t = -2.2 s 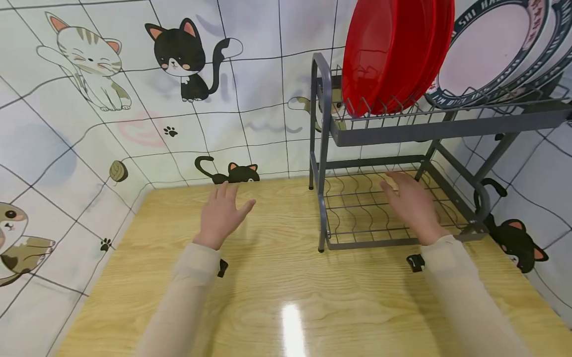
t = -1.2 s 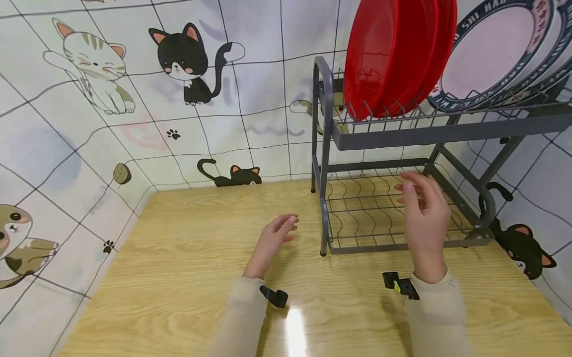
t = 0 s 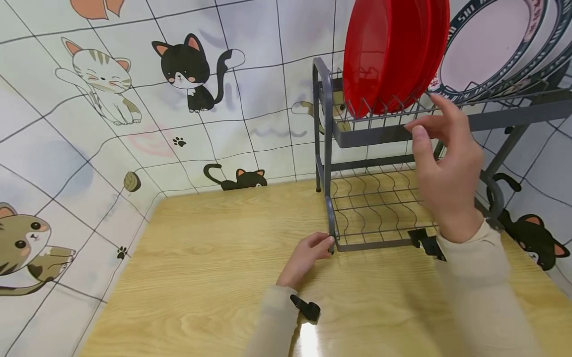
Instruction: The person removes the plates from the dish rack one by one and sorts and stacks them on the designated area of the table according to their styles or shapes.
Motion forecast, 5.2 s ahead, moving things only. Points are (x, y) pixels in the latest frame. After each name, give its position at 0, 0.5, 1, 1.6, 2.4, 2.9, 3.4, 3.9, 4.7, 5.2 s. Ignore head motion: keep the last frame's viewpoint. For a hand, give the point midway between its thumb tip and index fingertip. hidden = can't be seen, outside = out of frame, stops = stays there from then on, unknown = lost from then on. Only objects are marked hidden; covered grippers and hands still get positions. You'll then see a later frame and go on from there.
red plastic plate: (366, 51) (366, 51) (365, 50) (365, 52) (386, 34) (413, 21) (439, 37) (416, 84) (387, 129) (352, 146)
right hand: (429, 110) (407, 45) (386, 52) (389, 63) (403, 51) (415, 60) (436, 93) (411, 157) (390, 187) (369, 194)

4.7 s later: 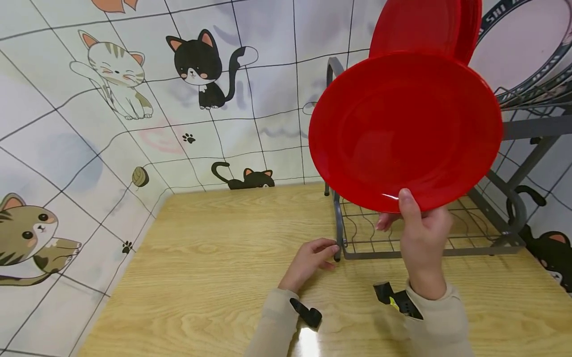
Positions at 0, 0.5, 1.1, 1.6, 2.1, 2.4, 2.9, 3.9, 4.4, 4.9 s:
red plastic plate: (405, 132) (366, 149) (350, 157) (333, 172) (319, 184) (315, 187) (306, 193) (298, 194) (296, 197) (294, 201)
left hand: (341, 248) (337, 243) (293, 213) (263, 204) (270, 206) (273, 206) (265, 200) (259, 198) stops
right hand: (406, 192) (383, 200) (378, 203) (371, 208) (361, 213) (357, 212) (350, 212) (351, 205) (368, 198) (391, 189)

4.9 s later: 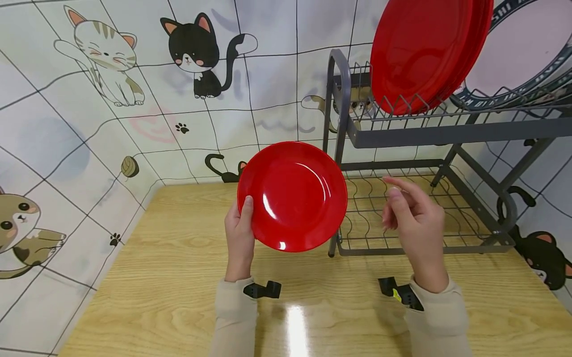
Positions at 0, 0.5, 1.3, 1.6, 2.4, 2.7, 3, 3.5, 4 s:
red plastic plate: (292, 196) (286, 194) (282, 196) (281, 200) (281, 211) (283, 212) (286, 213) (290, 216) (290, 216)
left hand: (257, 193) (254, 195) (254, 200) (254, 205) (261, 218) (265, 218) (269, 220) (273, 222) (274, 220)
right hand: (392, 186) (411, 175) (472, 112) (477, 87) (459, 48) (458, 42) (454, 44) (450, 44) (454, 53)

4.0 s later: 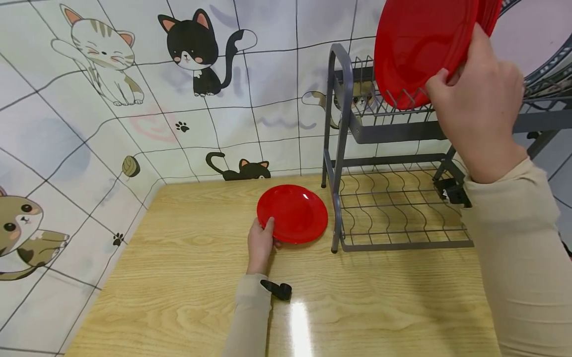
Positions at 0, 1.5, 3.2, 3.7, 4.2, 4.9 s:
red plastic plate: (292, 213) (290, 215) (290, 213) (289, 215) (289, 221) (287, 225)
red plastic plate: (425, 41) (445, 27) (483, 28) (474, 62) (467, 93) (447, 129)
left hand: (275, 218) (268, 218) (261, 220) (263, 222) (261, 225) (256, 218)
right hand: (458, 46) (472, 47) (493, 79) unknown

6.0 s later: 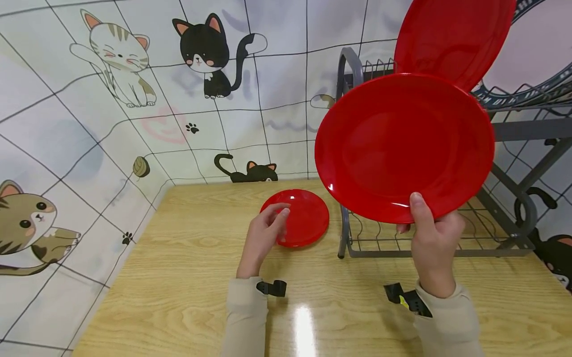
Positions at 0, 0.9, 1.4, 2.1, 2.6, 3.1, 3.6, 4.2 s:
red plastic plate: (404, 148) (368, 170) (346, 186) (332, 208) (327, 208) (320, 208) (309, 203) (299, 194)
left hand: (291, 210) (300, 207) (295, 207) (290, 211) (286, 209) (281, 206) (272, 205) (266, 205)
right hand: (417, 198) (404, 202) (389, 205) (376, 211) (372, 210) (368, 209) (376, 203) (409, 182)

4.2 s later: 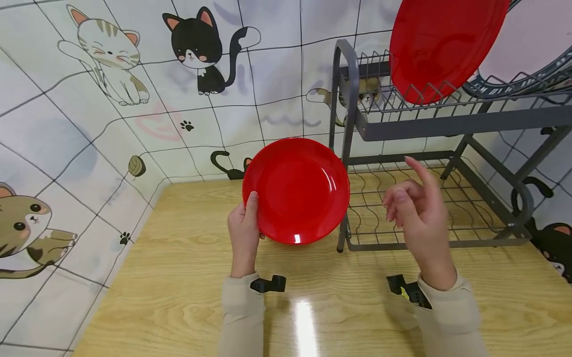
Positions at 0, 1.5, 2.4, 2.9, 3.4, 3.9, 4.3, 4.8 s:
red plastic plate: (296, 190) (286, 200) (282, 205) (284, 208) stops
red plastic plate: (448, 38) (448, 38) (448, 38) (448, 38) (433, 30) stops
left hand: (263, 201) (264, 211) (264, 217) stops
right hand: (405, 175) (498, 72) (505, 20) (497, 10) (476, 19) stops

